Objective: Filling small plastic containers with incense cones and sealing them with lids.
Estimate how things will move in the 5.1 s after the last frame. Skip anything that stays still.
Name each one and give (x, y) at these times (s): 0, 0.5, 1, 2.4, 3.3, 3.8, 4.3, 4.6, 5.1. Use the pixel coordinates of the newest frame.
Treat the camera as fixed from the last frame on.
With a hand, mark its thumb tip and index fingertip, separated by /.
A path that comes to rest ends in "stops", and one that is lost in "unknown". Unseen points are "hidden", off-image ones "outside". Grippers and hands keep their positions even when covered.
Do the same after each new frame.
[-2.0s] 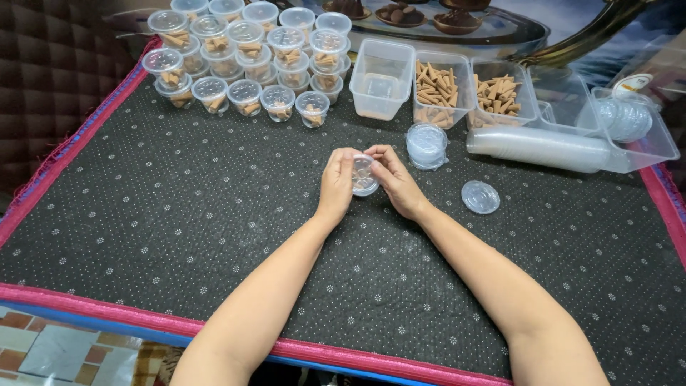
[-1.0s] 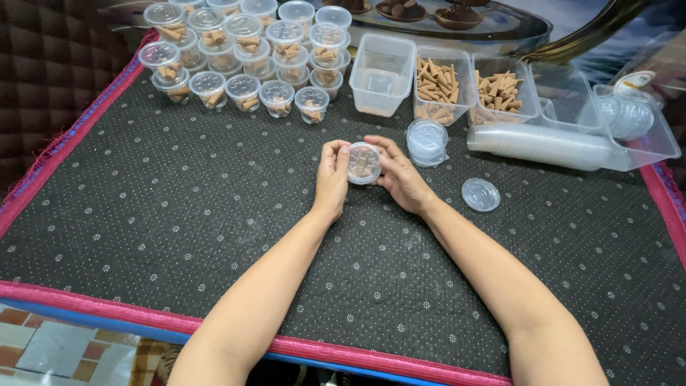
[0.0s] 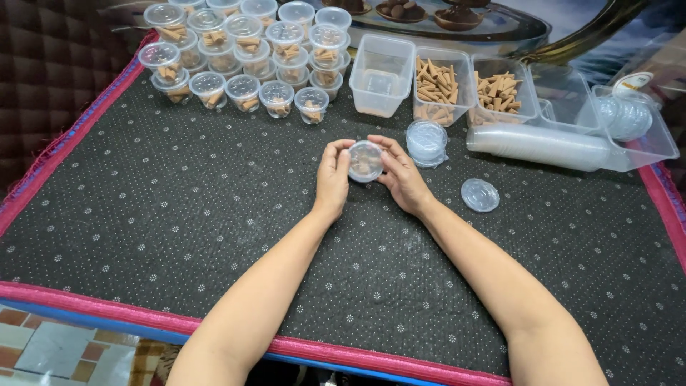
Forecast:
clear lidded cup of incense cones: (364, 161) (367, 156) (371, 155) (372, 170) (377, 168) (373, 173) (372, 177) (380, 164) (382, 166)
left hand: (346, 151)/(354, 145) (356, 156)/(350, 144) (360, 153)/(349, 137) (359, 158)/(360, 152) (369, 160)/(358, 144) (357, 156)/(364, 145) (356, 155)/(367, 155) (373, 167)/(360, 151) (376, 169)/(361, 151)
right hand: (382, 151)/(370, 138) (384, 149)/(376, 136) (384, 148)/(378, 132) (379, 151)/(375, 147) (381, 150)/(380, 148) (377, 155)/(375, 151) (370, 160)/(372, 156) (387, 146)/(386, 141) (390, 146)/(387, 142)

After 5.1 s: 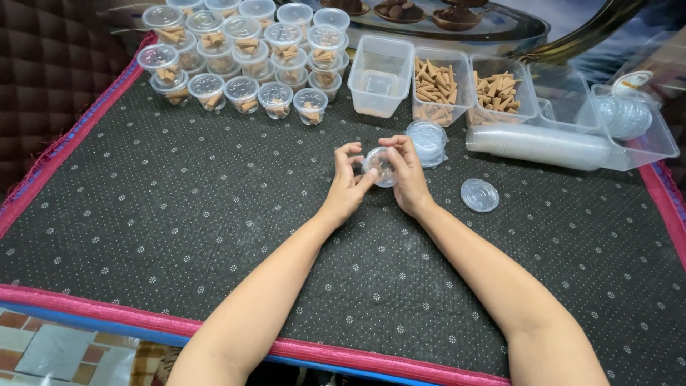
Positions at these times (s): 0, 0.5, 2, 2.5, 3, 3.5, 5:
clear lidded cup of incense cones: (382, 167) (381, 168) (377, 175) (373, 181) (375, 180) (373, 181) (379, 175)
left hand: (375, 170)/(360, 152) (377, 170)/(363, 154) (364, 159)/(363, 147) (362, 159)/(365, 153) (366, 161)/(366, 160) stops
right hand: (390, 147)/(386, 143) (386, 150)/(384, 149) (380, 154)/(377, 154) (372, 160)/(371, 161) (374, 160)/(372, 160) (372, 160)/(371, 160) (386, 151)/(383, 155)

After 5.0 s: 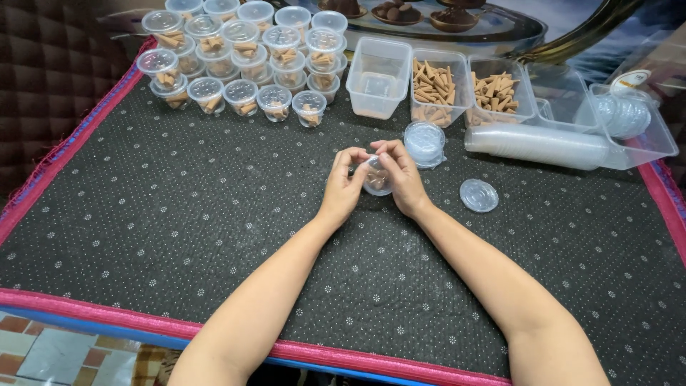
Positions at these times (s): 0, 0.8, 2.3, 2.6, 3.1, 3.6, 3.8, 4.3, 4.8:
clear lidded cup of incense cones: (377, 176) (374, 175) (376, 171) (382, 161) (362, 169) (368, 161) (362, 170) stops
left hand: (365, 164)/(365, 158) (359, 159)/(366, 148) (360, 159)/(371, 147) (370, 169)/(364, 152) (344, 150)/(358, 147) (351, 156)/(354, 145) (346, 152)/(357, 147) stops
right hand: (384, 151)/(382, 156) (379, 155)/(379, 155) (388, 150)/(373, 147) (396, 146)/(381, 139) (350, 197)/(361, 143) (352, 183)/(369, 136) (347, 196)/(359, 144) stops

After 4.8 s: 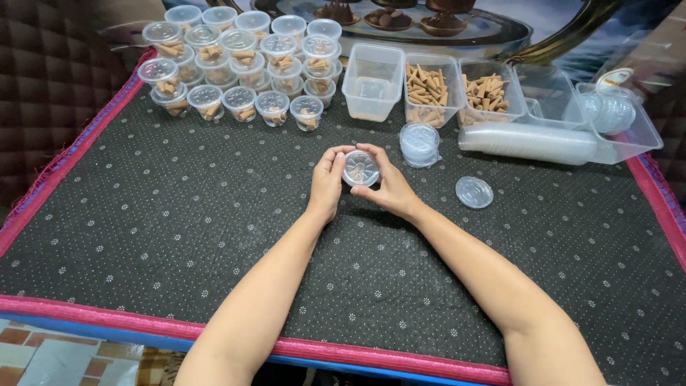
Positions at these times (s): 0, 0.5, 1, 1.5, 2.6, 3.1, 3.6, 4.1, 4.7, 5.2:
left hand: (342, 154)/(355, 148) (345, 156)/(356, 147) (348, 157)/(353, 143) (356, 161)/(354, 144) (344, 152)/(358, 140) (343, 153)/(358, 144) (341, 153)/(354, 141) (346, 154)/(358, 140) (354, 154)/(355, 133) (345, 152)/(345, 132)
right hand: (346, 191)/(358, 144) (348, 190)/(359, 144) (351, 183)/(366, 139) (352, 180)/(369, 137) (348, 187)/(363, 140) (347, 189)/(359, 143) (351, 184)/(362, 141) stops

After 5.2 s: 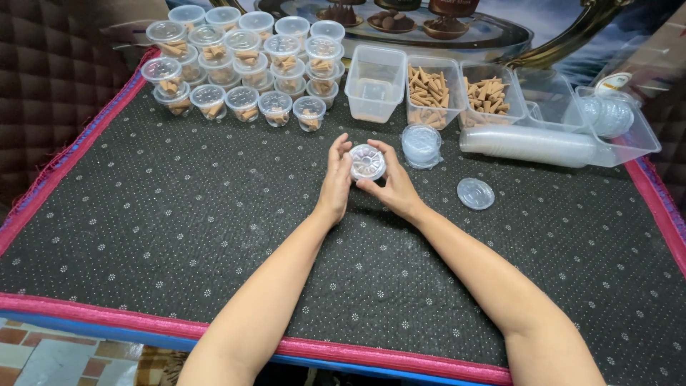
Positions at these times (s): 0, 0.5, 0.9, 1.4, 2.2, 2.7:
clear lidded cup of incense cones: (367, 163) (361, 167) (363, 167) (366, 160) (340, 136) (235, 98)
left hand: (347, 153)/(347, 133) (343, 154)/(357, 148) (348, 155)/(359, 147) (353, 159)/(350, 145) (320, 144)/(324, 134) (223, 124)/(217, 104)
right hand: (352, 183)/(368, 140) (350, 187)/(363, 144) (350, 191)/(364, 143) (353, 182)/(370, 138) (336, 150)/(352, 128) (246, 111)/(256, 98)

